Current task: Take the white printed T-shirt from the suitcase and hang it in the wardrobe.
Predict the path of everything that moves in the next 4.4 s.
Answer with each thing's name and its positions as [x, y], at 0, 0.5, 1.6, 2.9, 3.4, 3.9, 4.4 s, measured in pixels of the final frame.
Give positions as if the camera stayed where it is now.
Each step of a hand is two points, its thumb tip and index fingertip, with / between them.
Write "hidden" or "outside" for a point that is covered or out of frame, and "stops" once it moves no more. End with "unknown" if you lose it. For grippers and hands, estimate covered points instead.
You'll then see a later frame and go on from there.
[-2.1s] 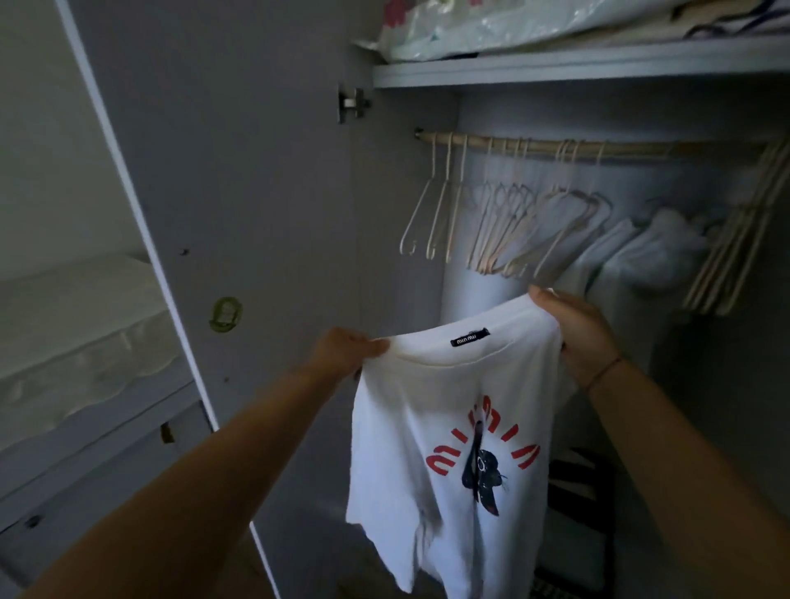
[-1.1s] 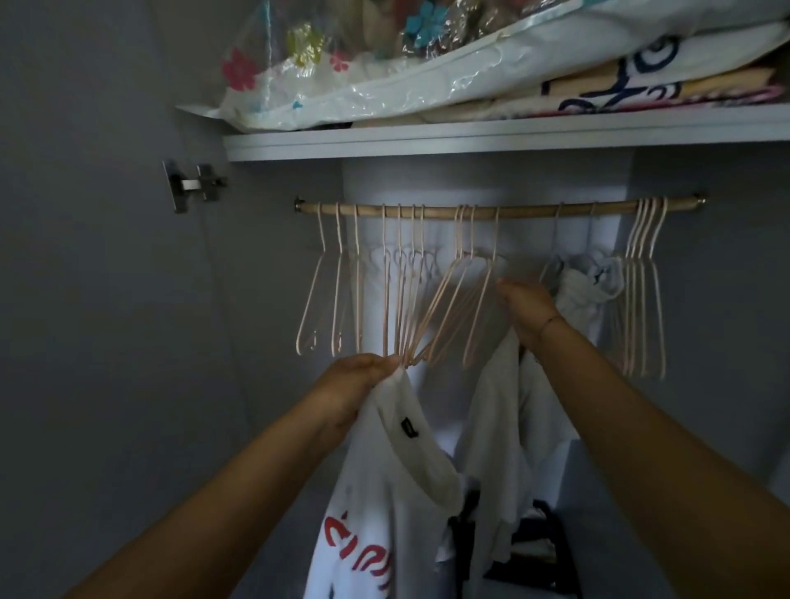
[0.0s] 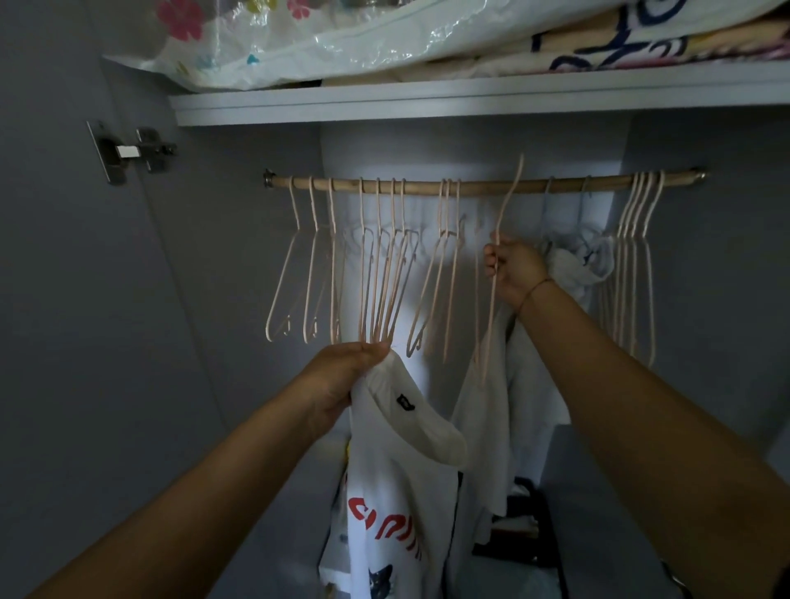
white T-shirt with black cat print: [397, 494] [363, 578] outside [436, 583] [443, 564] [445, 577] [461, 594]
pale pink clothes hanger: [492, 290] [517, 379] [524, 364] [476, 385] [474, 421] [501, 435] [473, 404]
left hand: [388, 344]/[392, 354] [380, 372]/[382, 380] [448, 408]/[453, 423] [318, 381]/[315, 392] [313, 364]/[314, 377] [342, 355]/[340, 376] [418, 389]/[412, 417]
right hand: [494, 254]/[493, 238] [520, 301]/[524, 341] [612, 337]/[590, 325] [542, 408]/[521, 423] [524, 412]/[518, 447] [508, 422]/[507, 448] [462, 384]/[471, 408]

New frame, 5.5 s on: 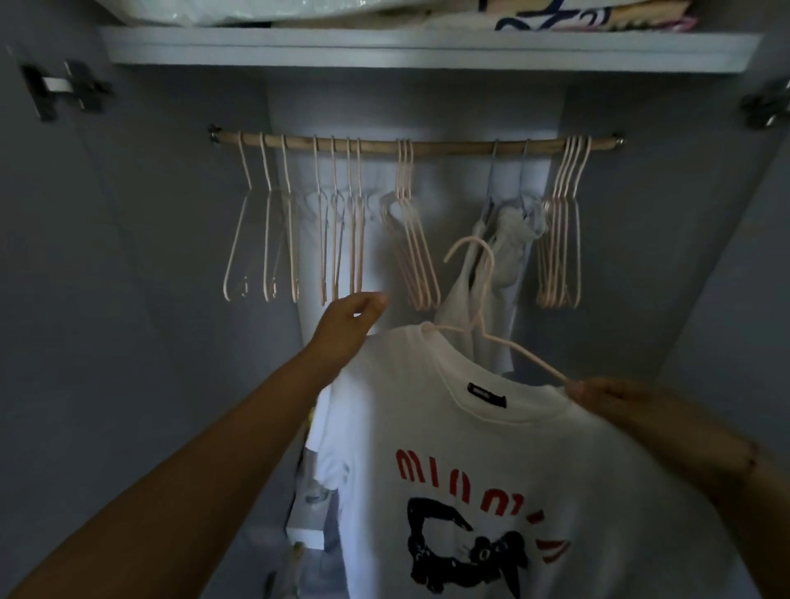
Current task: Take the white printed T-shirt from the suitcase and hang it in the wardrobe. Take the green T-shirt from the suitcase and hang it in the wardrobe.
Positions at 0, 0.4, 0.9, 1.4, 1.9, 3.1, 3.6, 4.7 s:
white T-shirt with black cat print: [488, 488] [528, 493] [495, 464] [448, 394] [430, 389] [463, 342] [455, 368] hidden
pale pink clothes hanger: [481, 336] [520, 359] [474, 311] [448, 234] [450, 249] [468, 209] [463, 208] hidden
left hand: [385, 295]/[386, 292] [441, 263]/[441, 266] [405, 274]/[401, 274] [405, 268]/[393, 260] [445, 226]/[458, 241] [463, 215]/[471, 222] [349, 256]/[344, 249] unknown
right hand: [570, 386]/[556, 409] [595, 422]/[574, 434] [518, 364]/[493, 381] [467, 241]/[465, 259] [452, 268]/[434, 290] [457, 226]/[456, 246] [356, 241]/[369, 211] outside

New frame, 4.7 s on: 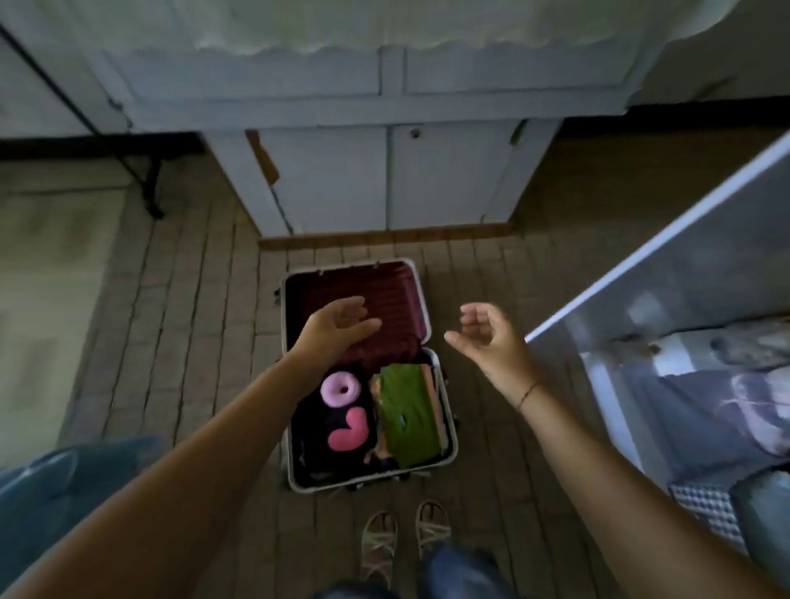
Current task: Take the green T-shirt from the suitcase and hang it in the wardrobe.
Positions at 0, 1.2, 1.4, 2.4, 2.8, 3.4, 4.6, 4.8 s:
green T-shirt with black lettering: [409, 414] [411, 410] [408, 408] [325, 359] [303, 337] outside hidden outside
left hand: [377, 325]/[366, 301] [393, 386]/[391, 389] [397, 381]/[395, 385] [348, 267]/[348, 270] [276, 178]/[251, 202] unknown
right hand: [446, 339]/[460, 317] [401, 386]/[409, 375] [398, 386]/[406, 363] [356, 270]/[371, 270] unknown

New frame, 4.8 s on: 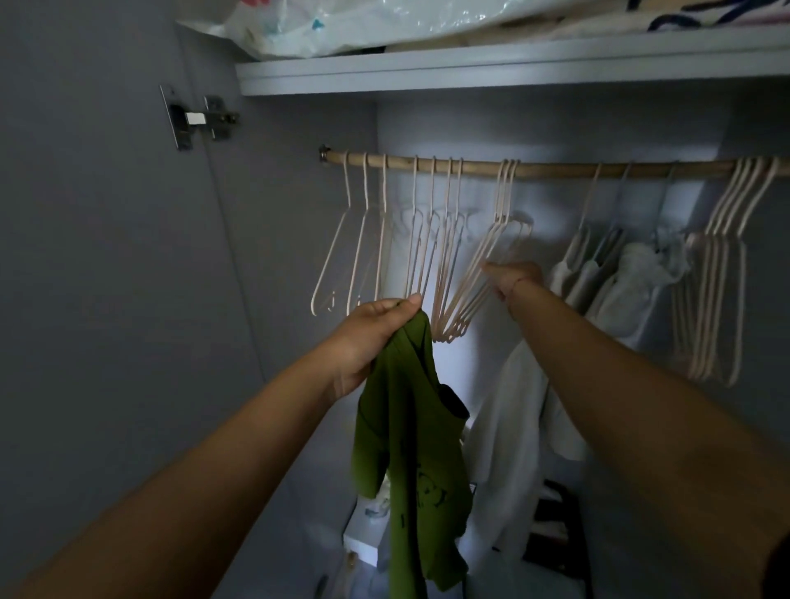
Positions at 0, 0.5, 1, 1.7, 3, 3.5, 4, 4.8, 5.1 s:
green T-shirt with black lettering: [413, 451] [388, 439] [404, 454] [443, 541] [491, 551] [483, 557] [461, 537] [471, 487] [482, 498]
pale pink clothes hanger: [489, 266] [502, 261] [529, 332] [556, 422] [656, 405] [632, 296] [581, 318] [549, 378] [558, 381]
left hand: [425, 298]/[431, 320] [411, 296]/[419, 313] [429, 310]/[436, 329] [465, 354]/[468, 373] [525, 373]/[524, 393] [529, 377]/[529, 400] [473, 338]/[485, 356] [368, 320]/[381, 336] [375, 330]/[382, 353]
right hand: [476, 259]/[494, 269] [499, 266]/[494, 260] [518, 339]/[527, 311] [580, 342]/[578, 374] [739, 395]/[734, 423] [722, 300]/[712, 322] [626, 335]/[641, 363] [601, 386]/[615, 416] [615, 396]/[625, 426]

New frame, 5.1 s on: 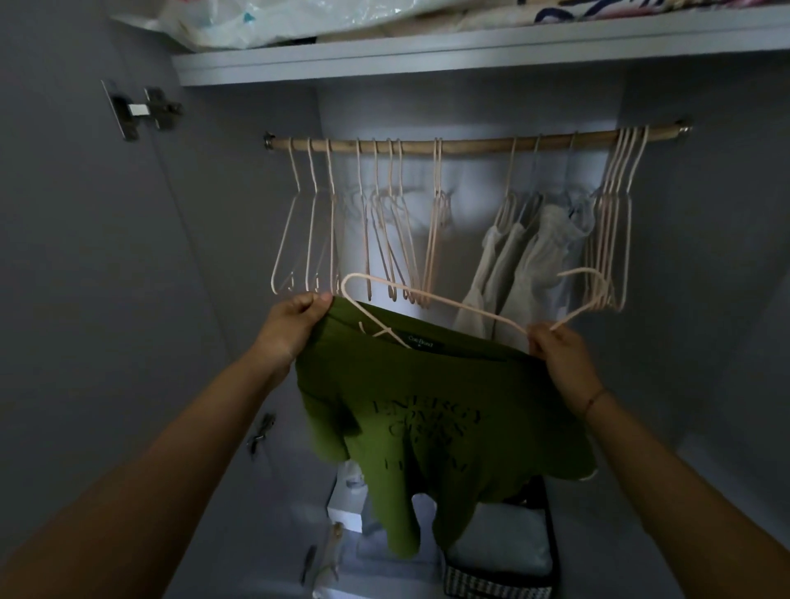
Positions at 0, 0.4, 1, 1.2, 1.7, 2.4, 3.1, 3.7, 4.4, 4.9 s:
green T-shirt with black lettering: [432, 420] [439, 456] [444, 447] [428, 431] [408, 422] [422, 412] [450, 433] [523, 411] [498, 437] [503, 448]
pale pink clothes hanger: [488, 321] [476, 338] [481, 319] [465, 307] [421, 282] [439, 276] [484, 293] [557, 277] [518, 320] [530, 339]
left hand: [331, 293]/[339, 313] [388, 299]/[394, 316] [388, 340]/[391, 343] [367, 323]/[372, 332] [329, 308]/[328, 316] [344, 303]/[348, 306] [376, 311]/[382, 318] [420, 268]/[425, 258] [523, 322]/[536, 340] [544, 346]/[553, 350]
right hand: [532, 327]/[538, 347] [468, 330]/[475, 351] [473, 306]/[484, 330] [511, 316]/[497, 316] [602, 299]/[596, 298] [574, 302]/[569, 291] [514, 304]/[521, 331] [612, 314]/[598, 335] [524, 351]/[503, 368] [535, 364]/[508, 376]

